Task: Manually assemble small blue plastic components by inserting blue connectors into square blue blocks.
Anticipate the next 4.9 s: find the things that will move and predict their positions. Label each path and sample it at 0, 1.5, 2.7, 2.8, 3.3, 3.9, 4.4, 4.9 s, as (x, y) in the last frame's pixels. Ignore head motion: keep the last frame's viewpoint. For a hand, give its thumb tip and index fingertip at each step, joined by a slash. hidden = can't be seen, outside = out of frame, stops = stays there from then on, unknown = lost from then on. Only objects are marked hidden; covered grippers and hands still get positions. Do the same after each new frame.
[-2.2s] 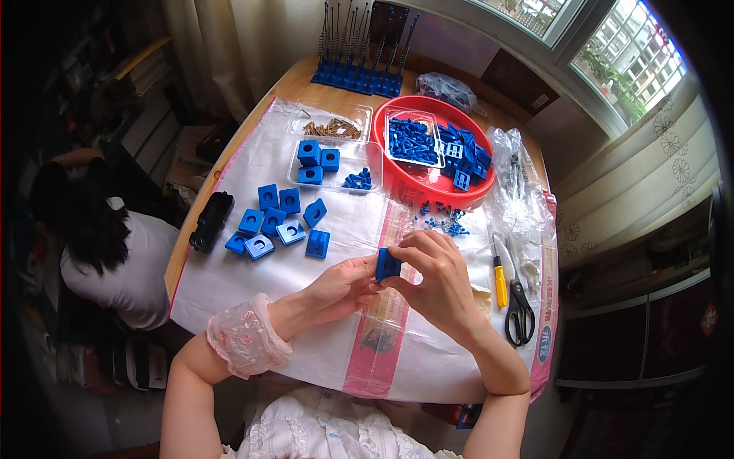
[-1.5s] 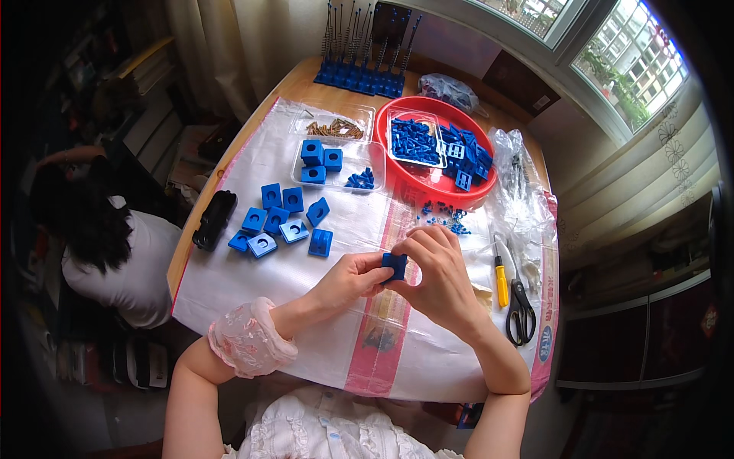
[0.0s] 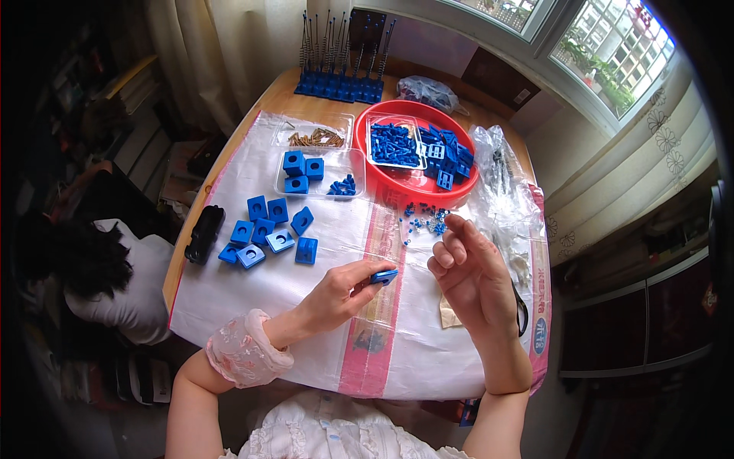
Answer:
blue square plastic block with round hole: (384, 277) (374, 267) (384, 279) (384, 279) (384, 282) (388, 288) (389, 296) (389, 296)
left hand: (379, 287)/(394, 265) (371, 272)/(382, 264) (378, 292)/(394, 268) (378, 291)/(392, 268) (378, 293)/(393, 273) (381, 299)/(399, 277) (381, 304)/(398, 287) (382, 306)/(398, 290)
right hand: (475, 224)/(446, 217) (431, 228)/(412, 229) (456, 220)/(444, 236) (455, 219)/(443, 234) (458, 223)/(445, 222) (454, 227)/(442, 217) stops

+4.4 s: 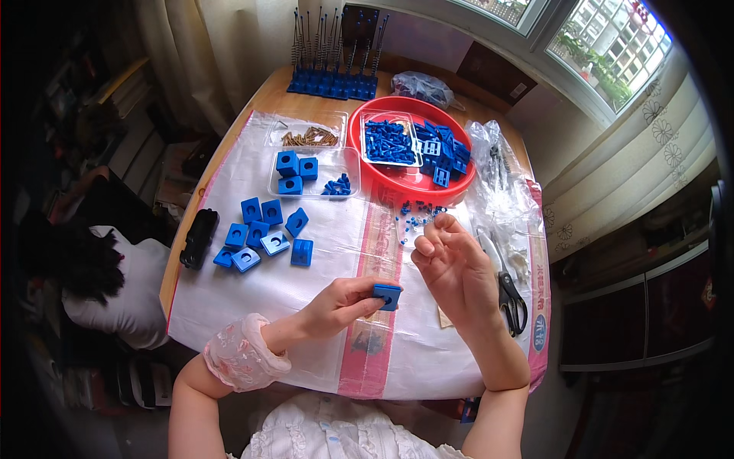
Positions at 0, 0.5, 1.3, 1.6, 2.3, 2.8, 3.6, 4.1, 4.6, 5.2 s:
blue square plastic block with round hole: (387, 297) (387, 297) (387, 298) (386, 298) (386, 324) (380, 329) (380, 324) (380, 321) (385, 314) (387, 316)
left hand: (379, 306)/(396, 288) (380, 308)/(396, 291) (380, 307)/(399, 287) (379, 308)/(399, 290) (380, 333)/(392, 332) (378, 330)/(386, 334) (376, 326)/(393, 325) (374, 325)/(392, 319) (370, 320)/(401, 308) (372, 319)/(398, 306)
right hand: (447, 230)/(439, 219) (448, 226)/(438, 216) (487, 216)/(480, 214) (419, 288)/(430, 262) (395, 334)/(395, 314) (388, 333)/(387, 316) (434, 284)/(406, 273) (430, 287)/(419, 286) (427, 283)/(414, 289) (393, 322)/(401, 303)

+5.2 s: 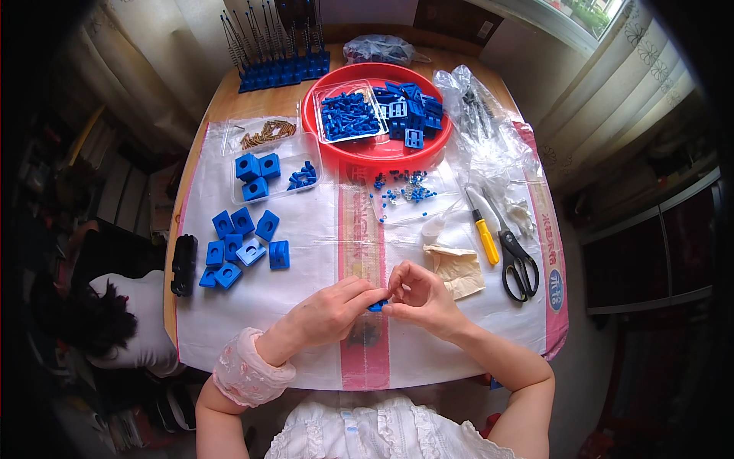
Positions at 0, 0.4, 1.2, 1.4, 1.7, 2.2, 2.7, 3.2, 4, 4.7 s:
blue square plastic block with round hole: (377, 304) (375, 298) (380, 301) (380, 303) (381, 306) (379, 307) (373, 298) (373, 291) (379, 295) (384, 289)
left hand: (364, 309)/(387, 292) (360, 306)/(386, 288) (375, 308)/(390, 296) (376, 307)/(390, 302) (377, 305)/(390, 307) (373, 296)/(382, 311) (367, 284)/(383, 300) (365, 281)/(382, 293) (373, 289)/(388, 297) (374, 294)/(387, 282)
right hand: (385, 310)/(390, 288) (398, 297)/(401, 280) (388, 301)/(391, 293) (389, 301)/(393, 296) (389, 300)/(392, 297) (391, 298)/(392, 297) (392, 294)/(387, 283) (377, 321)/(380, 272) (375, 318)/(378, 276) (390, 298)/(393, 274)

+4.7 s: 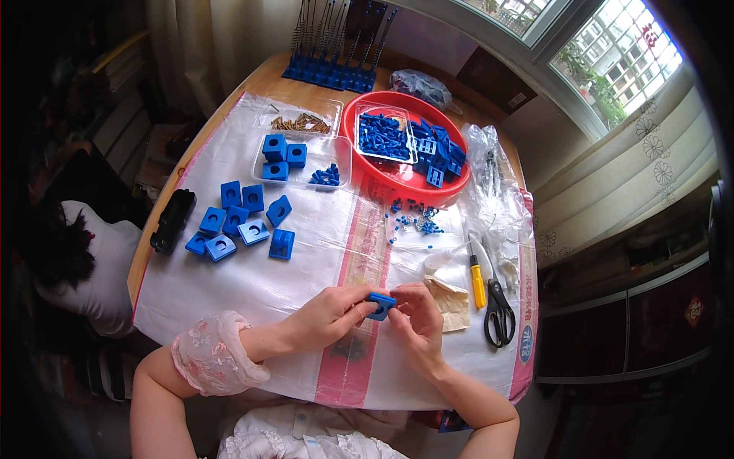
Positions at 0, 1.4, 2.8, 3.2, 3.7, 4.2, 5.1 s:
left hand: (373, 308)/(386, 300) (372, 307)/(390, 304) (371, 308)/(380, 296) (371, 308)/(378, 298) (369, 305)/(376, 295) (369, 292)/(372, 268) (225, 437)/(222, 438)
right hand: (384, 316)/(393, 294) (385, 316)/(391, 313) (388, 310)/(389, 297) (386, 312)/(385, 302) (384, 312)/(382, 301) (394, 299)/(391, 292) (395, 300)/(392, 292)

